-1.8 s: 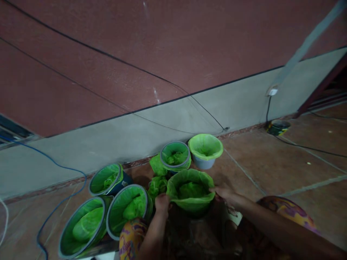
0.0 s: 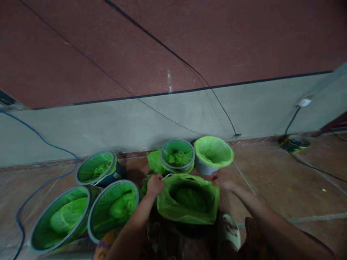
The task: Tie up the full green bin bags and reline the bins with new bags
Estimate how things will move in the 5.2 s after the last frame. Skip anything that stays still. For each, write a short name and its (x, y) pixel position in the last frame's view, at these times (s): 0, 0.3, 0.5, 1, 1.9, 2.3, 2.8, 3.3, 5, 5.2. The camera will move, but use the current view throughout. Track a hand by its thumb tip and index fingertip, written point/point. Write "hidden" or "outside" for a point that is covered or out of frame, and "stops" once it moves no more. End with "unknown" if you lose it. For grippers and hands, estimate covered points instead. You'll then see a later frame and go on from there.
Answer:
green drawstring bin bag: (189, 198) (189, 197) (189, 197) (187, 197) (196, 195) (189, 198) (189, 197) (188, 195) (194, 201) (194, 200)
left hand: (160, 183)/(164, 183) (162, 185)/(162, 181) (169, 184)/(167, 186) (169, 181)/(168, 189) (171, 175)/(170, 180) (168, 185)/(166, 193) (174, 181)/(172, 179) (173, 176)/(175, 179) (198, 172)/(200, 180) (193, 170)/(194, 176)

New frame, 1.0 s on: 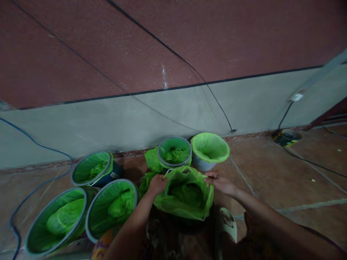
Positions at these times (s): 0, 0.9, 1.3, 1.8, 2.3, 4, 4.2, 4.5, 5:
green drawstring bin bag: (184, 193) (193, 191) (186, 194) (186, 193) (185, 191) (192, 197) (191, 196) (193, 200) (189, 198)
left hand: (167, 179)/(166, 186) (168, 172)/(167, 178) (166, 183)/(164, 190) (172, 178)/(169, 176) (171, 174)/(172, 176) (195, 169)/(197, 176) (190, 167)/(191, 172) (202, 185)/(203, 188) (198, 180)/(198, 185)

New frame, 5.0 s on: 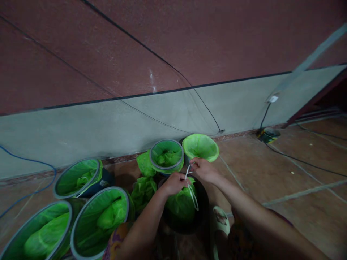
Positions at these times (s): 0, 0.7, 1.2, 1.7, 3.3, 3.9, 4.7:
left hand: (190, 183)/(190, 187) (185, 183)/(187, 186) (184, 177)/(184, 178) (175, 176)/(176, 181) (180, 170)/(181, 176) (179, 180)/(180, 176) (179, 181)/(181, 184)
right hand: (193, 165)/(190, 166) (186, 184)/(183, 183) (186, 177)/(184, 178) (198, 177)/(199, 179) (183, 180)/(177, 172) (182, 183)/(182, 181) unknown

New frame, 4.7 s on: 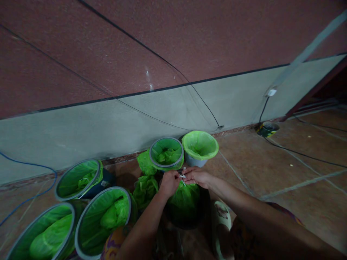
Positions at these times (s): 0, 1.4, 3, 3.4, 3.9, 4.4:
left hand: (180, 178)/(182, 181) (182, 179)/(184, 182) (173, 168)/(177, 174) (186, 182)/(189, 186) (181, 173)/(182, 182) (182, 181)/(186, 181)

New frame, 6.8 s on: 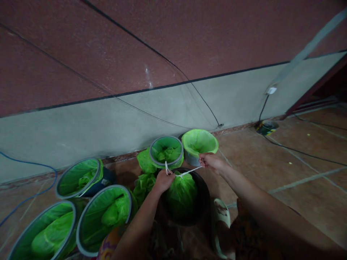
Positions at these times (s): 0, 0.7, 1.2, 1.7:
left hand: (174, 174)/(175, 179) (186, 172)/(185, 176) (184, 171)/(183, 171) (181, 176)/(186, 173)

